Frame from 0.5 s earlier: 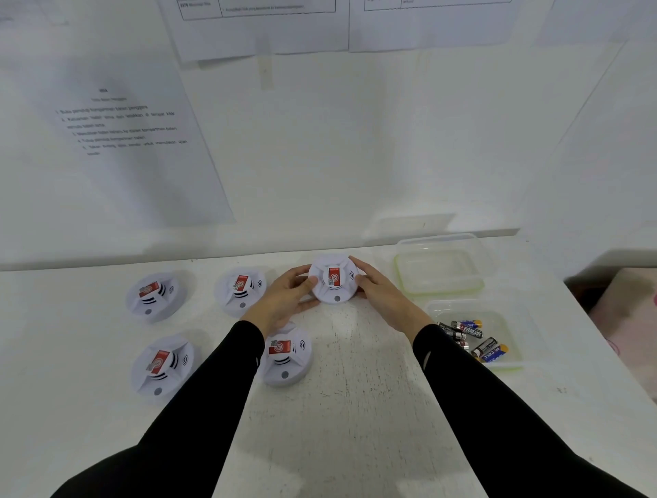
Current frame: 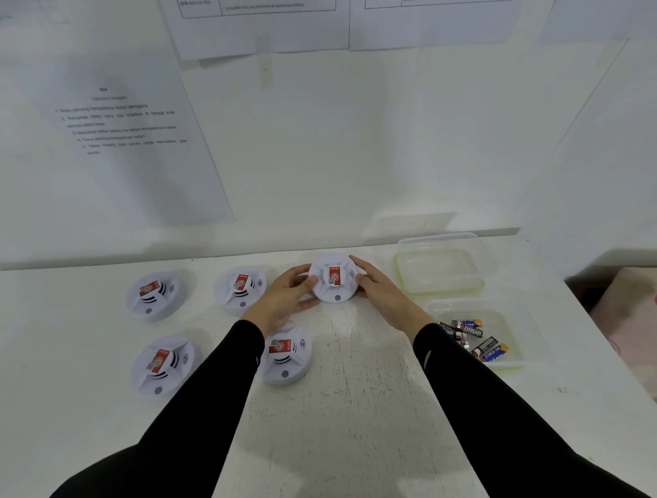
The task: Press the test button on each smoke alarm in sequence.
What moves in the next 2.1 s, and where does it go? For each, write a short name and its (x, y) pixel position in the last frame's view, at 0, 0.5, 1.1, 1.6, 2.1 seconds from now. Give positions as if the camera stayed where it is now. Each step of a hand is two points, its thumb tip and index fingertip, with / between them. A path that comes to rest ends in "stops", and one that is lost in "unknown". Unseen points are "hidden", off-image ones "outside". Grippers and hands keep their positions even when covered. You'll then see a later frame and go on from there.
left hand: (315, 277)/(317, 269) (315, 277)/(317, 268) (315, 277)/(317, 268) (314, 280)/(316, 282) (314, 281)/(316, 283)
right hand: (359, 276)/(348, 259) (359, 277)/(348, 260) (360, 277)/(348, 262) (359, 289)/(335, 285) (353, 283)/(348, 273)

